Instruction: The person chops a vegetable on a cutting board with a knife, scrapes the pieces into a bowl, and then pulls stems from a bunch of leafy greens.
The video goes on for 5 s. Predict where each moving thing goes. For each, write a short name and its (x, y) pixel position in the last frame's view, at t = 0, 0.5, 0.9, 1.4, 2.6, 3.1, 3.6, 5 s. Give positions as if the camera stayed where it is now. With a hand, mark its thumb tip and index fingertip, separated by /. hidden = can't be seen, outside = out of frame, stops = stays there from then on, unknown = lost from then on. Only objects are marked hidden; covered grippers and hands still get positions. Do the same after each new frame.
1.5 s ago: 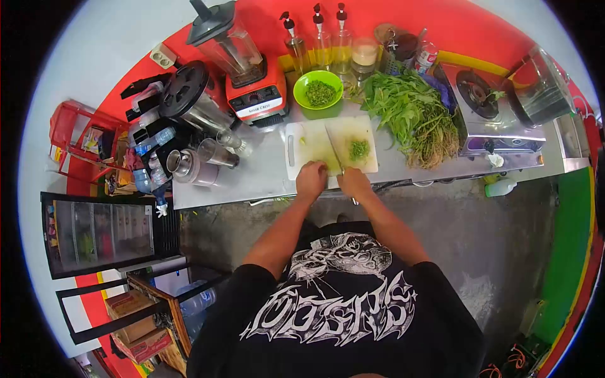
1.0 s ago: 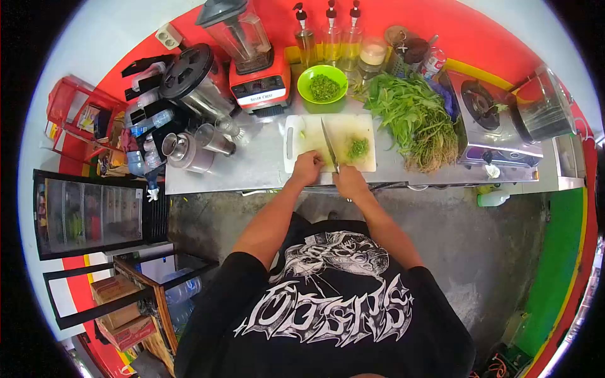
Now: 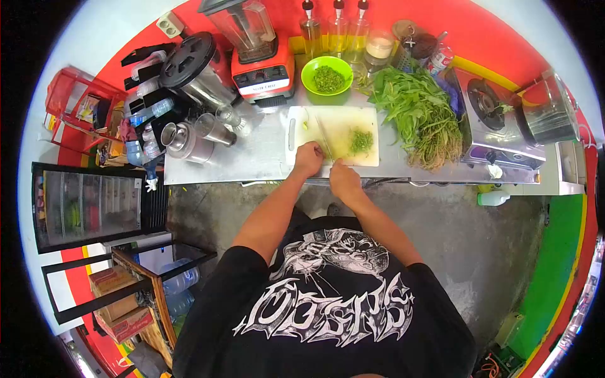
kitchen knife: (325, 139) (324, 140) (323, 141) (322, 140) (349, 144) (349, 143) (334, 139) (343, 137)
green stem piece: (305, 124) (305, 124) (305, 124) (305, 124) (307, 127) (325, 151) (319, 148) (331, 150)
left hand: (323, 153)/(319, 150) (320, 152)/(319, 151) (320, 152)/(318, 151) (321, 152)/(318, 150) (305, 117)/(301, 114) (323, 151)/(326, 147) (313, 156)/(319, 144) (311, 158)/(323, 147)
right hand: (336, 172)/(340, 167) (335, 170)/(339, 165) (332, 170)/(338, 167) (331, 170)/(339, 167) (353, 171)/(361, 172) (353, 171)/(361, 174) (341, 161)/(349, 161) (342, 165)/(352, 165)

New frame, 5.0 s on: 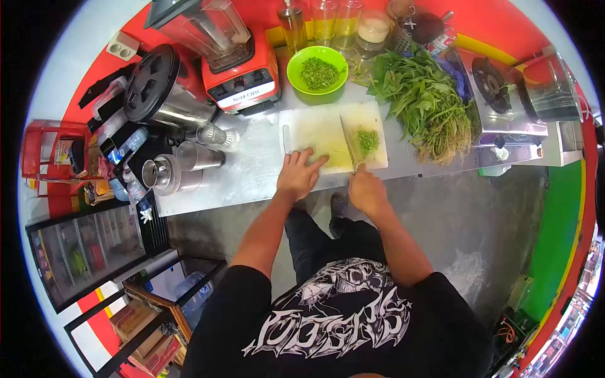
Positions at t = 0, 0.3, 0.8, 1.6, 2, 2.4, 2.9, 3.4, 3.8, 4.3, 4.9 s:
kitchen knife: (348, 143) (346, 140) (346, 143) (340, 135) (339, 135) (344, 147) (339, 142) (338, 138) (335, 138) (334, 142) (332, 143)
right hand: (351, 176)/(361, 173) (352, 174)/(361, 169) (354, 173)/(363, 170) (347, 167)/(358, 163) (346, 163)/(357, 163) (345, 179)/(356, 175) (343, 171)/(353, 172) (344, 169)/(351, 167) (337, 166)/(347, 165) (340, 171)/(348, 173) (334, 172)/(344, 171)

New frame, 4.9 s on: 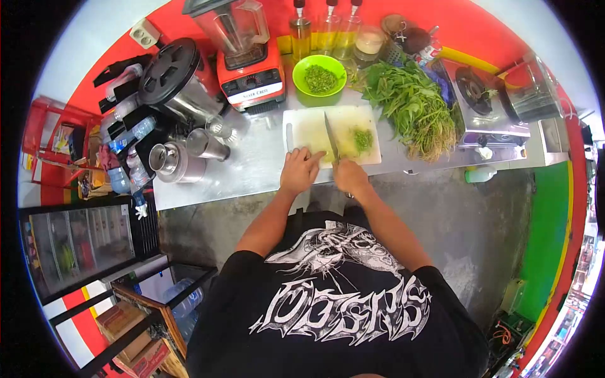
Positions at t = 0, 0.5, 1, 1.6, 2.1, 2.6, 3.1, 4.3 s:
kitchen knife: (332, 138) (329, 140) (326, 136) (323, 139) (339, 137) (326, 138) (322, 133) (318, 132)

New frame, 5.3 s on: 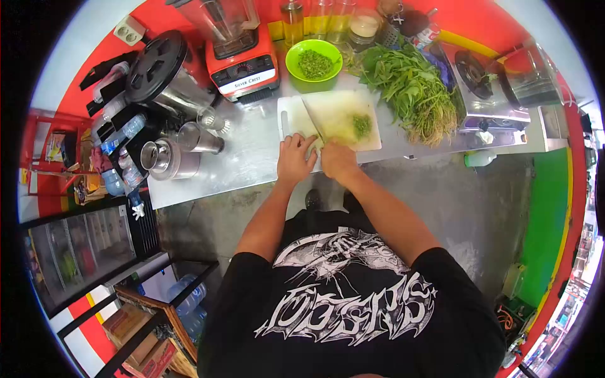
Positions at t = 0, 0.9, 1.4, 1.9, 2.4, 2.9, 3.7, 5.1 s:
kitchen knife: (314, 122) (315, 127) (314, 127) (315, 127) (315, 129) (313, 121) (339, 125) (370, 141)
left hand: (314, 149)/(315, 135) (314, 149)/(315, 134) (314, 148)/(312, 133) (313, 148)/(312, 134) (313, 148)/(311, 128) (314, 149)/(313, 134) (309, 146)/(306, 137) (357, 138)/(362, 127)
right hand: (326, 152)/(333, 146) (325, 156)/(335, 154) (326, 158)/(334, 155) (328, 161)/(334, 155) (328, 159)/(337, 156) (324, 148)/(334, 146) (349, 152)/(358, 150) (392, 170)/(395, 158)

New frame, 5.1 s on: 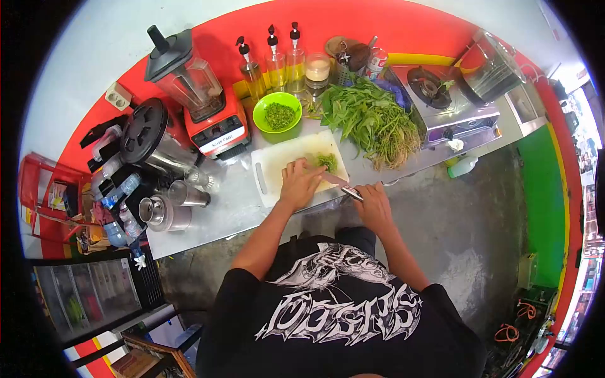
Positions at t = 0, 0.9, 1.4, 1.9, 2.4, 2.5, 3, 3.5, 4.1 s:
kitchen knife: (331, 178) (322, 162) (320, 169) (324, 178) (311, 183) (309, 184) (313, 187) (323, 170) (357, 168)
left hand: (321, 177)/(324, 166) (326, 199)/(333, 178) (315, 194)/(322, 176) (308, 184)/(310, 166) (268, 160)/(293, 158) (268, 163)/(293, 160) (260, 172)/(285, 172) (261, 180)/(253, 178) (257, 175)/(256, 176)
right hand: (356, 200)/(357, 188) (348, 186)/(346, 191) (346, 192)/(344, 198) (352, 198)/(352, 205) (344, 207)/(345, 196) (342, 207)/(342, 196) (344, 203)/(342, 192) (347, 198)/(350, 190) (371, 198)/(375, 195)

